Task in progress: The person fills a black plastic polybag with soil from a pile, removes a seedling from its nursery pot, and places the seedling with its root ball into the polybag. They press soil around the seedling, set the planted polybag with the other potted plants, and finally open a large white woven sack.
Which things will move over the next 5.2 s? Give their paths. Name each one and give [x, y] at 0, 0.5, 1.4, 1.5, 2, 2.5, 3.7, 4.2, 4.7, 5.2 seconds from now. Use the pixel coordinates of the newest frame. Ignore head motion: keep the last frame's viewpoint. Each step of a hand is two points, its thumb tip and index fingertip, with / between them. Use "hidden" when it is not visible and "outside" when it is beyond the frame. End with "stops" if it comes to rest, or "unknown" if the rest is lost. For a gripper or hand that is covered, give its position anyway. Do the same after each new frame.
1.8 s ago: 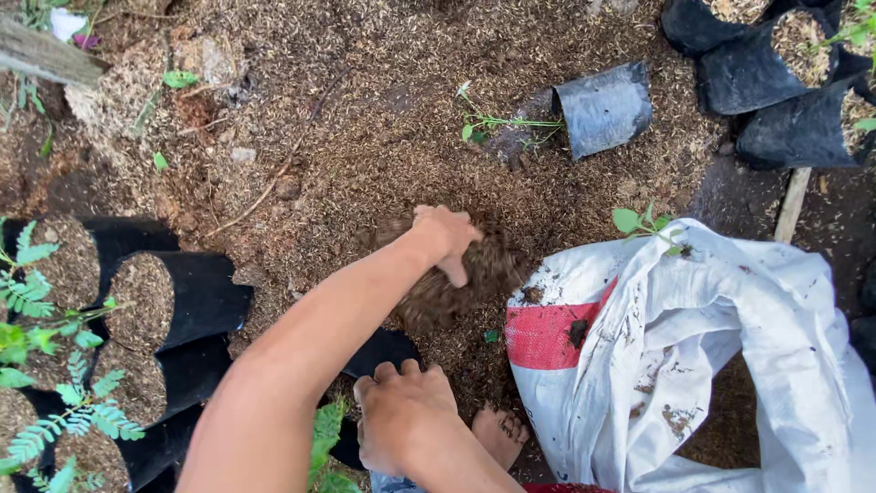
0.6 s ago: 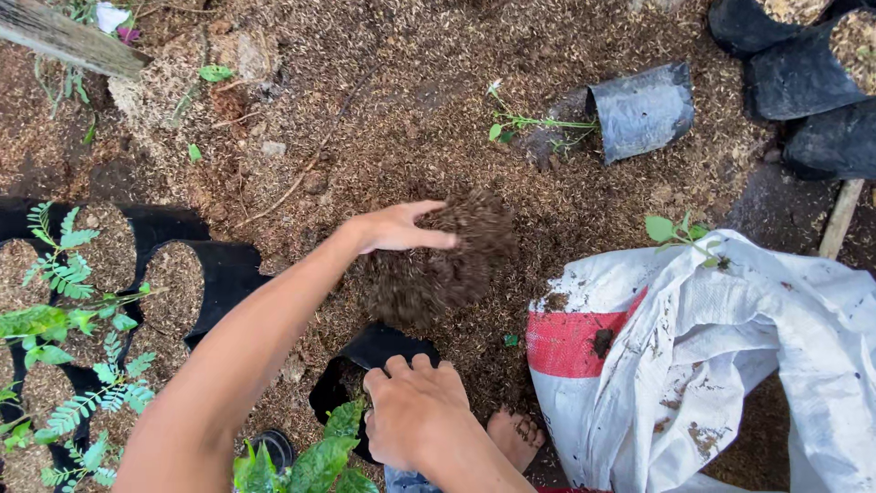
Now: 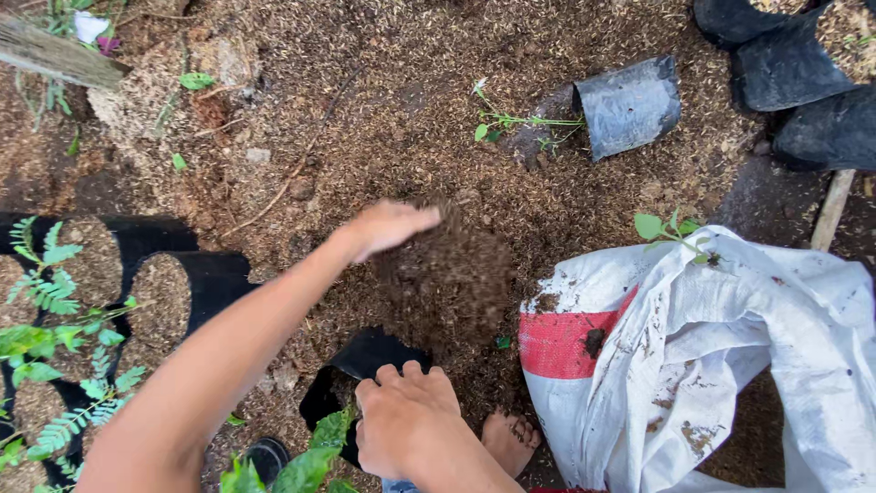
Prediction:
black plastic polybag: [353, 383] [353, 380] [373, 384] [361, 381] [353, 383] [377, 373] [365, 403] [367, 410] [360, 402] [361, 400]
left hand: [439, 219]/[427, 220] [480, 251]/[462, 216] [453, 319]/[493, 277] [440, 279]/[464, 249] [427, 250]/[385, 212] [477, 239]/[453, 191] [434, 267]/[376, 239] [458, 281]/[396, 251] [449, 231]/[421, 209] [497, 265]/[461, 223]
right hand: [370, 436]/[381, 407] [377, 449]/[376, 406] [358, 473]/[361, 415] [358, 477]/[359, 417] [355, 473]/[357, 430] [355, 465]/[356, 422] [396, 445]/[406, 415] [403, 447]/[412, 419] [405, 444]/[410, 415] [401, 448]/[408, 414]

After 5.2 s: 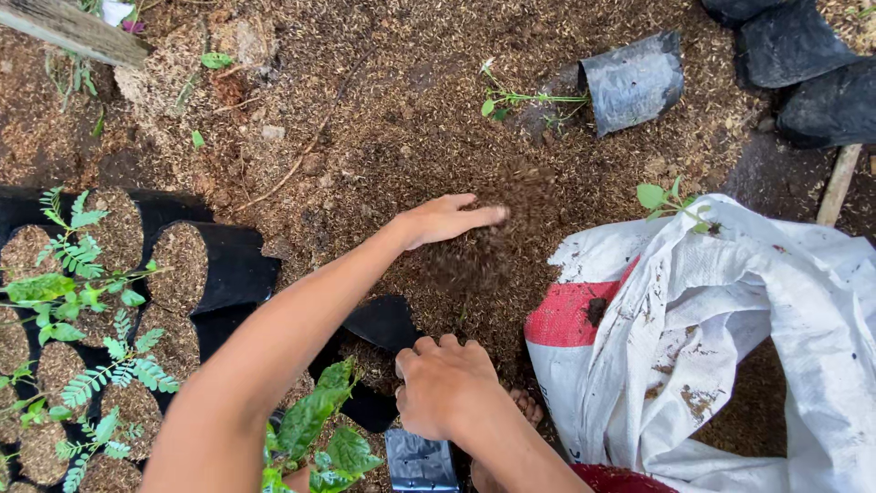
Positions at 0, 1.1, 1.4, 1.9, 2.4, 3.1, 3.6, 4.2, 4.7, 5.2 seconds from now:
black plastic polybag: [370, 356] [386, 362] [384, 374] [356, 354] [363, 353] [362, 347] [379, 352] [387, 350] [368, 358] [366, 363]
broad-leaved green seedling: [312, 441] [312, 441] [312, 441] [312, 441] [318, 441] [335, 426] [331, 449] [331, 449] [306, 433] [320, 441]
left hand: [503, 234]/[469, 198] [499, 257]/[464, 199] [501, 266]/[476, 207] [372, 253]/[351, 213] [330, 358]/[341, 314] [352, 352]/[365, 322] [441, 310]/[440, 223] [474, 301]/[469, 248] [387, 305]/[405, 248] [362, 361]/[381, 304]
right hand: [407, 400]/[414, 372] [403, 409]/[409, 383] [399, 408]/[408, 380] [400, 404]/[379, 351] [387, 417]/[365, 383] [391, 400]/[382, 381] [381, 434]/[394, 411] [380, 450]/[373, 397] [383, 421]/[379, 388] [392, 408]/[382, 393]

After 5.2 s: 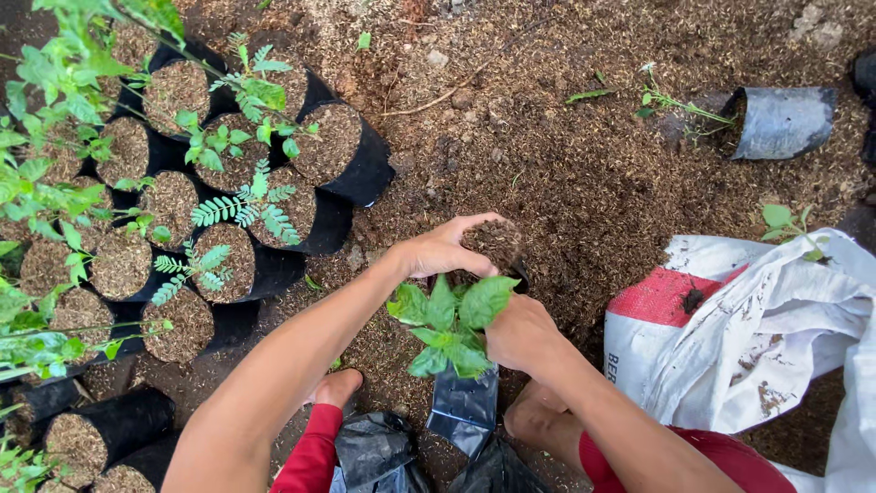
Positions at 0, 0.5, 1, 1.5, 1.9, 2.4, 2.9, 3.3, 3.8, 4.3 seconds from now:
black plastic polybag: [472, 288] [466, 270] [461, 286] [469, 282] [474, 277] [494, 246] [508, 179] [515, 172] [517, 170] [522, 163]
broad-leaved green seedling: [449, 326] [468, 301] [453, 305] [455, 303] [460, 300] [491, 174] [508, 130] [516, 113] stops
left hand: [493, 276]/[516, 237] [450, 253]/[457, 229] [420, 285]/[446, 277] [432, 304]/[426, 294] [438, 299]/[434, 294] [443, 246]/[439, 254] [470, 167]/[463, 162] [546, 301]/[535, 235] [511, 310]/[537, 280] [479, 235]/[481, 224]
right hand: [486, 333]/[477, 319] [484, 311]/[483, 289] [485, 299]/[483, 279] [507, 291]/[523, 274] [521, 287]/[540, 285] [558, 232]/[557, 234] [562, 174]/[562, 188] [572, 179]/[586, 172] [578, 197]/[572, 183] [583, 176]/[579, 162]

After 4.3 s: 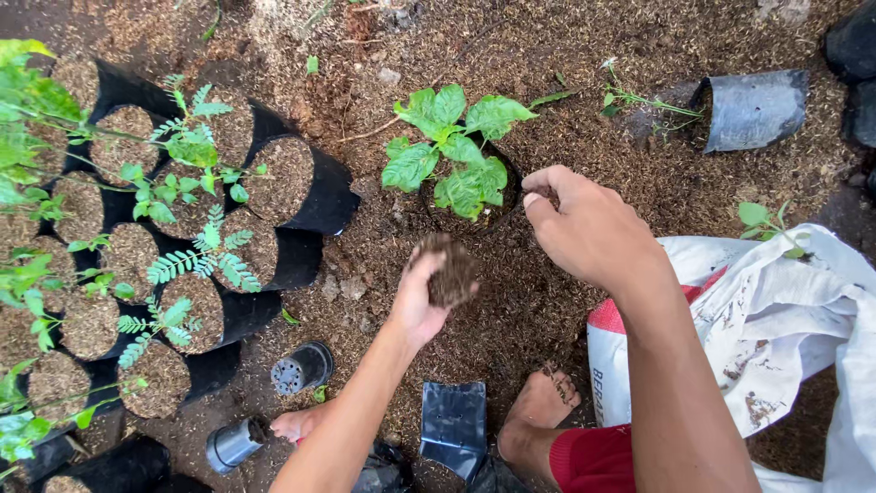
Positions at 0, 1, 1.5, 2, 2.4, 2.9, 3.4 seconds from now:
broad-leaved green seedling: [452, 148] [452, 148] [452, 148] [452, 148] [457, 136] [462, 165] [483, 188]
left hand: [445, 260]/[447, 245] [464, 229]/[450, 208] [476, 303]/[485, 280] [470, 340]/[475, 295] [467, 325]/[463, 296] [360, 181]/[375, 173] [450, 127]/[448, 124]
right hand: [533, 202]/[532, 184] [533, 196]/[534, 180] [528, 204]/[530, 190] [501, 212]/[513, 201] [476, 212]/[499, 170] [458, 198]/[463, 180] [468, 219]/[476, 194]

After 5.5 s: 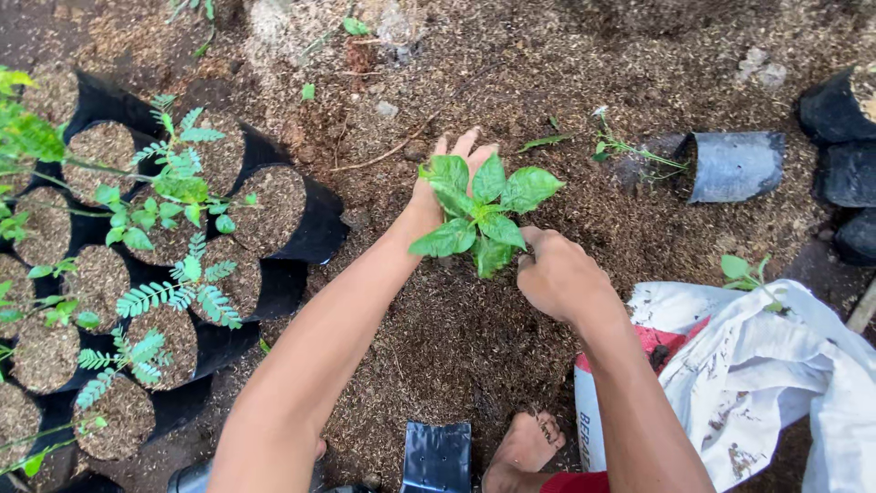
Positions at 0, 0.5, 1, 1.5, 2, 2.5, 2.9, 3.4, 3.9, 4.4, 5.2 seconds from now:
broad-leaved green seedling: [482, 211] [458, 210] [468, 200] [464, 204] [468, 196] [468, 196] [468, 196] [468, 196] [468, 196] [476, 186] [481, 176]
left hand: [458, 164]/[481, 153] [422, 227]/[428, 204] [454, 270]/[457, 251] [518, 245]/[507, 252] [500, 374]/[481, 312] [445, 377]/[441, 348] [416, 268]/[422, 254] [436, 208]/[423, 167] [431, 226]/[430, 195] [445, 189]/[453, 175] [426, 227]/[421, 242]
right hand: [525, 263]/[523, 236] [535, 250]/[526, 225] [546, 250]/[538, 222] [553, 245]/[547, 216] [546, 247]/[538, 218] [518, 253]/[517, 232] [522, 248]/[524, 220] [529, 243]/[524, 218] [529, 245]/[525, 219] [522, 242]/[526, 219] [511, 234]/[522, 235]

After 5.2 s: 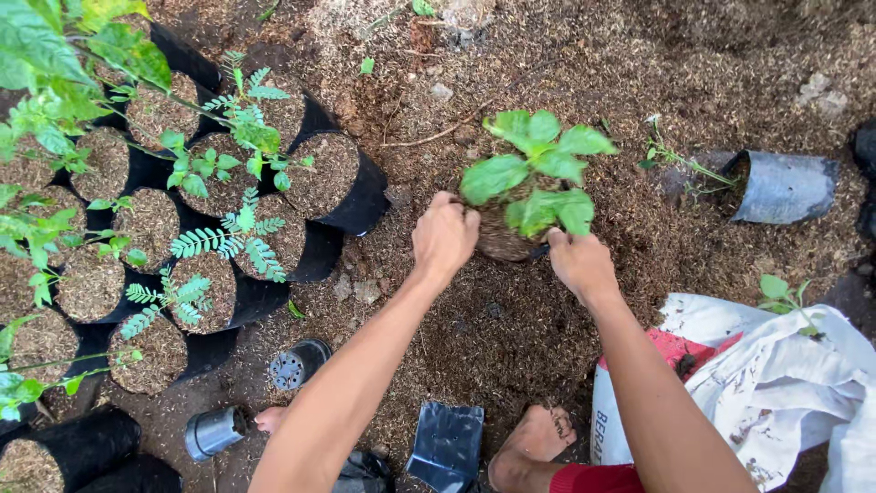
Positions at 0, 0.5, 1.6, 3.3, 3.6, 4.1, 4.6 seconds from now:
black plastic polybag: [506, 223] [504, 222] [481, 247] [474, 265] [476, 261] [480, 249] [491, 243]
broad-leaved green seedling: [537, 170] [557, 174] [487, 198] [477, 230] [476, 228] [468, 224] [479, 217]
left hand: [469, 215]/[461, 229] [466, 205]/[447, 205] [448, 244]/[443, 219] [449, 264]/[443, 240] [467, 291]/[467, 274] [485, 293]/[488, 289] [502, 276]/[502, 268]
right hand: [553, 232]/[561, 235] [552, 230]/[559, 240] [515, 248]/[538, 230] [491, 272]/[507, 246] [495, 268]/[505, 241] [517, 248]/[522, 235] [532, 231]/[518, 223]

